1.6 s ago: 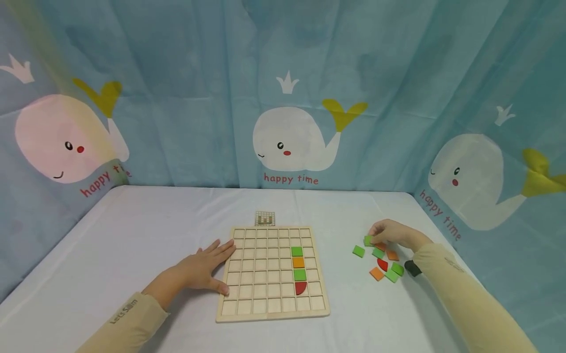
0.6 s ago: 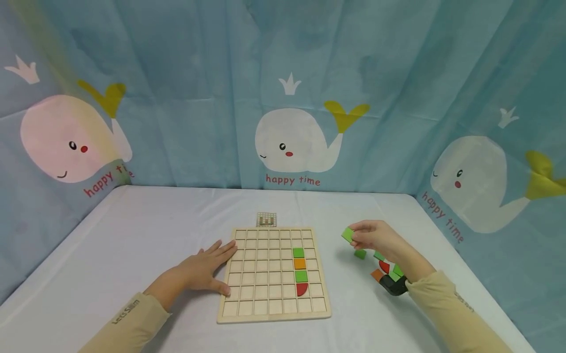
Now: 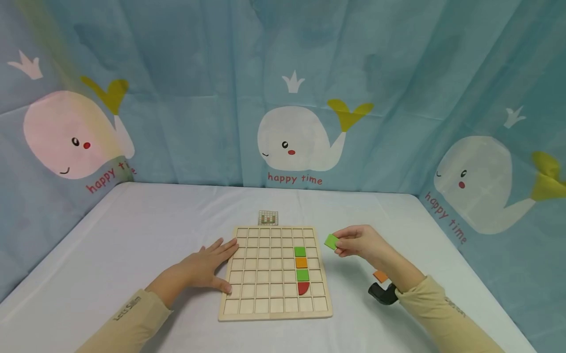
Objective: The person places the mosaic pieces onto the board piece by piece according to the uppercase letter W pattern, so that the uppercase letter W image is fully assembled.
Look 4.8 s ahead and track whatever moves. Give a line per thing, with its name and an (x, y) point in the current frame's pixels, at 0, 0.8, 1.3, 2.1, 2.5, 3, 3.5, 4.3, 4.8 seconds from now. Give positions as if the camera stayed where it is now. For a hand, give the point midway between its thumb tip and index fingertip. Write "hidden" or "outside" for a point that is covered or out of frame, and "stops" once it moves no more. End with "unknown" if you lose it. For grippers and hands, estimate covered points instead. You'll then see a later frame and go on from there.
green square tile: (332, 241) (310, 264) (301, 278) (292, 286) stops
right hand: (329, 242) (306, 265) (298, 278) (286, 287) (287, 289) (305, 267) (334, 247) (372, 237) (381, 245)

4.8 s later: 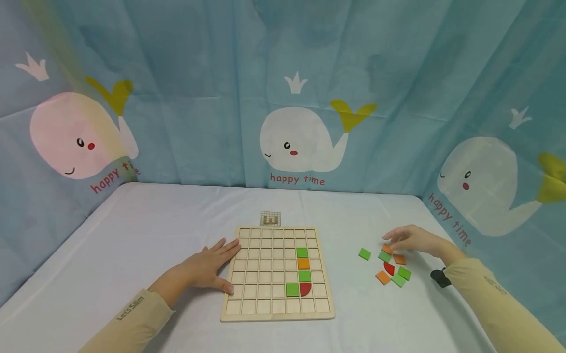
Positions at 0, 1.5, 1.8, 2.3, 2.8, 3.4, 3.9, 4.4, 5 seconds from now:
orange square tile: (387, 249) (390, 246) (390, 246) (389, 244) (384, 232) (368, 223) (360, 222) (339, 230) (310, 251)
right hand: (384, 247) (389, 251) (388, 250) (388, 249) (381, 237) (366, 224) (358, 225) (337, 233) (308, 252)

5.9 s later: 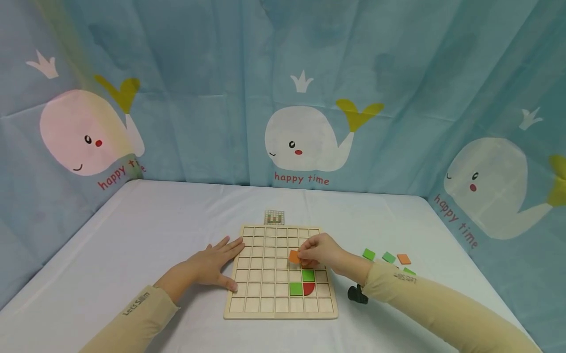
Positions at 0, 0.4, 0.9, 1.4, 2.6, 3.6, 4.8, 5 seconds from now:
orange square tile: (294, 257) (292, 258) (286, 265) (284, 281) (282, 289) stops
right hand: (292, 258) (287, 257) (282, 263) (279, 280) (298, 267) (368, 249) (364, 260) (364, 258)

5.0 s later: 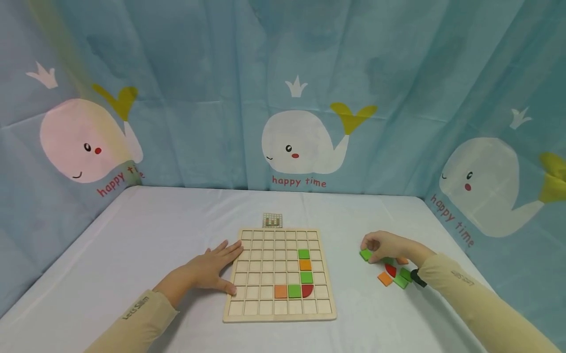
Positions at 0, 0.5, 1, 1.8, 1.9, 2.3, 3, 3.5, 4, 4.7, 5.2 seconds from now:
green square tile: (366, 255) (354, 243) (338, 237) (310, 250) (307, 253) (295, 266) (282, 278) stops
right hand: (361, 259) (350, 248) (335, 239) (308, 252) (304, 254) (291, 267) (277, 278) (277, 277) (278, 279) (310, 253) (355, 246)

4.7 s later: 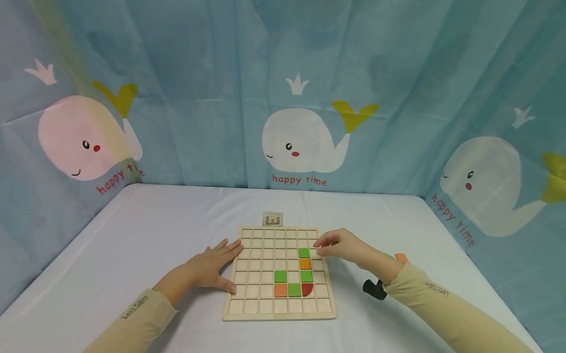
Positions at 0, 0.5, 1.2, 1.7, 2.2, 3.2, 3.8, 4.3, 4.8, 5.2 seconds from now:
orange square tile: (385, 277) (385, 277) (385, 277) (386, 278) (387, 275) (363, 250) (345, 243) (332, 241) (318, 248) (303, 253)
right hand: (311, 252) (355, 246) (381, 278) (383, 281) (385, 276) (358, 250) (342, 241) (327, 242) (314, 247) (299, 254)

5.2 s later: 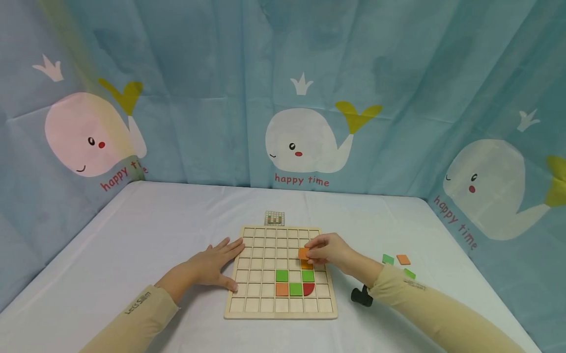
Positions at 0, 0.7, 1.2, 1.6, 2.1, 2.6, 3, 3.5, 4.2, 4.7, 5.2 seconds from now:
orange square tile: (304, 253) (283, 258) (282, 263) stops
right hand: (300, 253) (279, 259) (279, 261) (296, 256) (341, 245) (382, 246) (394, 253) (400, 260) (401, 260) (401, 263) (396, 261)

